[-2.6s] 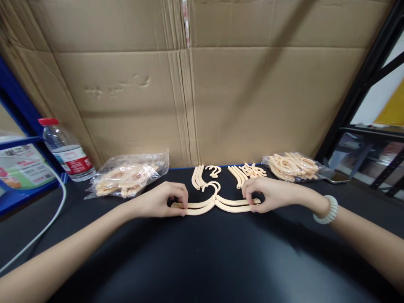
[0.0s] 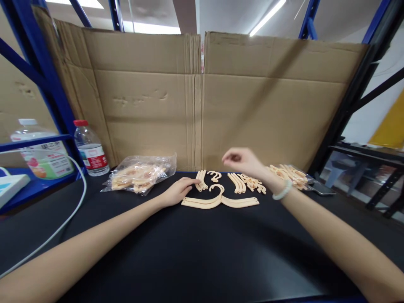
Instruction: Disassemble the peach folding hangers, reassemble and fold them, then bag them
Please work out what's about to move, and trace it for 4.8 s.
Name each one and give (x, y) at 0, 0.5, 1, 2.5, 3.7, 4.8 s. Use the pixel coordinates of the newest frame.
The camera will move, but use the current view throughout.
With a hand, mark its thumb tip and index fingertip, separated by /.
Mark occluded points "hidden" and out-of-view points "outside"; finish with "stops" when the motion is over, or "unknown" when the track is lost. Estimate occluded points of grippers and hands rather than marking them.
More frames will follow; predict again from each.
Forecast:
peach hanger arm: (197, 182) (194, 181) (190, 171) (201, 196) (205, 201) (195, 195)
peach hanger hook: (217, 176) (215, 178) (217, 177) (228, 193) (228, 185) (210, 183)
left hand: (191, 187)/(201, 183) (193, 188)/(199, 190) (190, 179)/(193, 182) (214, 202)/(209, 200) (215, 206)/(214, 206) (219, 206)/(216, 205)
right hand: (221, 165)/(220, 165) (214, 182)/(210, 179) (214, 178)/(213, 176) (225, 195)/(225, 198) (224, 197)/(226, 203) (233, 182)/(230, 180)

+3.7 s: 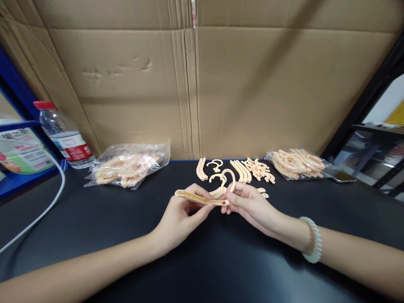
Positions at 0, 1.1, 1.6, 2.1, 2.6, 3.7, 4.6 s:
peach hanger arm: (201, 199) (189, 193) (187, 191) (187, 192) (190, 196) (191, 200) (197, 185)
peach hanger hook: (231, 178) (207, 175) (206, 176) (209, 176) (206, 187) (206, 198) (223, 160)
peach hanger arm: (237, 170) (238, 168) (240, 168) (227, 170) (229, 180) (226, 190) (250, 181)
left hand: (214, 204)/(213, 204) (220, 205)/(216, 203) (220, 203)/(215, 202) (221, 205)/(216, 203) (221, 213)/(214, 209) (222, 219)/(214, 213) (196, 186)/(194, 182)
right hand: (225, 194)/(229, 199) (237, 173)/(233, 171) (242, 164)/(239, 166) (237, 178)/(238, 168) (222, 199)/(221, 195) (221, 210)/(222, 210) (252, 180)/(256, 177)

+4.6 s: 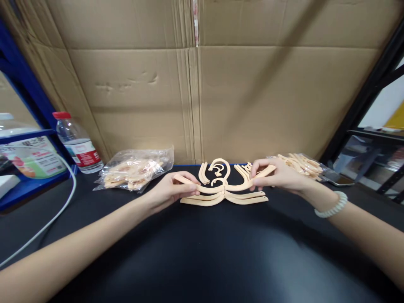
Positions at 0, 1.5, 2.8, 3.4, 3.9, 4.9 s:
peach hanger arm: (199, 188) (204, 203) (203, 206) (203, 206) (203, 206) hidden
peach hanger hook: (223, 164) (225, 181) (225, 183) (225, 183) (225, 183) hidden
peach hanger arm: (249, 183) (244, 202) (248, 205) stops
peach hanger arm: (201, 174) (201, 174) (201, 174) (200, 173) (196, 172) (198, 193)
peach hanger hook: (219, 167) (219, 167) (219, 167) (217, 170) (221, 166) (240, 176)
left hand: (199, 188)/(197, 185) (191, 202)/(191, 201) (193, 195)/(196, 189) (202, 172)/(198, 172) (201, 171)/(198, 170) (207, 197)/(203, 193)
right hand: (250, 183)/(254, 180) (255, 201)/(256, 197) (248, 184)/(244, 186) (214, 170)/(223, 175) (217, 163)/(220, 166) (229, 196)/(230, 194)

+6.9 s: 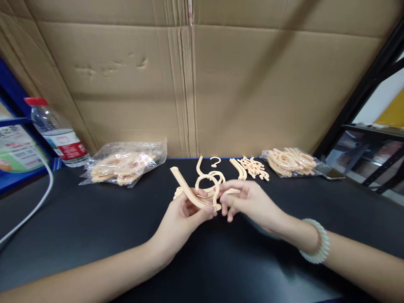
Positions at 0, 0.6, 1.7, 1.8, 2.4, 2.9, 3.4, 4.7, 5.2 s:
peach hanger arm: (190, 194) (188, 191) (185, 195) (185, 196) (185, 200) (184, 199) (184, 199) (194, 190) (198, 211)
peach hanger hook: (210, 178) (208, 178) (204, 187) (204, 193) (204, 202) (204, 202) (205, 199) (238, 173) (222, 183)
peach hanger arm: (238, 168) (237, 166) (230, 181) (228, 181) (227, 188) (227, 192) (224, 192) (247, 188) (241, 208)
left hand: (218, 208)/(208, 200) (216, 204)/(212, 203) (218, 211)/(212, 210) (218, 214)/(212, 214) (219, 216)/(215, 215) (216, 217)/(210, 213) (215, 214)/(207, 211) (192, 193)/(190, 186) (186, 208)/(182, 208)
right hand: (220, 193)/(217, 193) (238, 176)/(235, 181) (220, 201)/(219, 195) (219, 201)/(217, 196) (218, 210)/(215, 206) (219, 215)/(219, 209) (214, 215)/(219, 212) (250, 192)/(251, 186) (251, 211)/(256, 203)

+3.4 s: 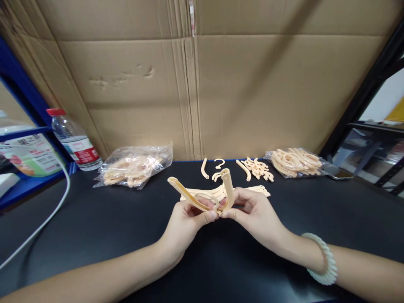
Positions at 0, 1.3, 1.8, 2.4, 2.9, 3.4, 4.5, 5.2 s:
peach hanger arm: (191, 199) (200, 190) (204, 211) stops
peach hanger hook: (211, 199) (243, 174) (226, 184) (225, 183) (225, 182) (226, 182) (226, 182) hidden
peach hanger arm: (229, 192) (251, 188) (246, 208) (246, 205) (249, 204) (249, 204) (249, 204) hidden
peach hanger arm: (203, 168) (203, 168) (203, 168) (203, 168) (203, 168) (203, 168) (202, 164) (199, 187)
peach hanger hook: (220, 162) (220, 162) (220, 162) (220, 162) (220, 162) (220, 162) (225, 156) (238, 173)
left hand: (221, 213)/(213, 210) (198, 193)/(196, 187) (193, 207)/(189, 208) (192, 212)/(191, 210) (194, 196)/(192, 200) (193, 190)/(196, 191) (202, 165)/(199, 164) (213, 193)/(203, 189)
right hand: (220, 214)/(225, 210) (255, 191)/(255, 186) (256, 210)/(261, 202) (254, 206)/(257, 200) (246, 184)/(254, 188) (244, 178)/(247, 182) (222, 158)/(221, 159) (234, 195)/(237, 189)

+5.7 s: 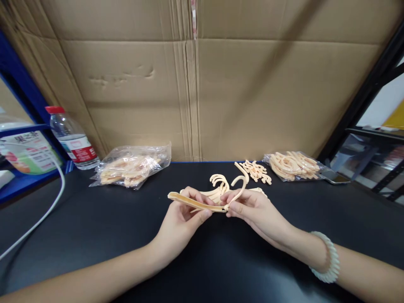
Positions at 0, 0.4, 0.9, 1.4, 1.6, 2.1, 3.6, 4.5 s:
peach hanger arm: (196, 204) (197, 208) (199, 211) (197, 208) (197, 202) (188, 205) (185, 206) (188, 212)
peach hanger hook: (242, 183) (235, 185) (234, 186) (236, 189) (235, 193) (217, 188) (212, 193) (206, 214)
peach hanger arm: (243, 171) (243, 171) (243, 171) (243, 171) (243, 171) (243, 171) (230, 168) (236, 194)
left hand: (214, 209)/(202, 208) (215, 212)/(203, 212) (217, 215)/(205, 215) (217, 215)/(204, 212) (216, 210)/(207, 202) (221, 216)/(215, 212) (220, 218)/(214, 215) (223, 227)/(218, 223)
right hand: (228, 205)/(228, 205) (227, 205)/(222, 205) (225, 208)/(228, 209) (225, 209)/(228, 209) (224, 210)/(229, 211) (235, 191)/(228, 186) (239, 188)/(237, 184) (224, 219)/(221, 217)

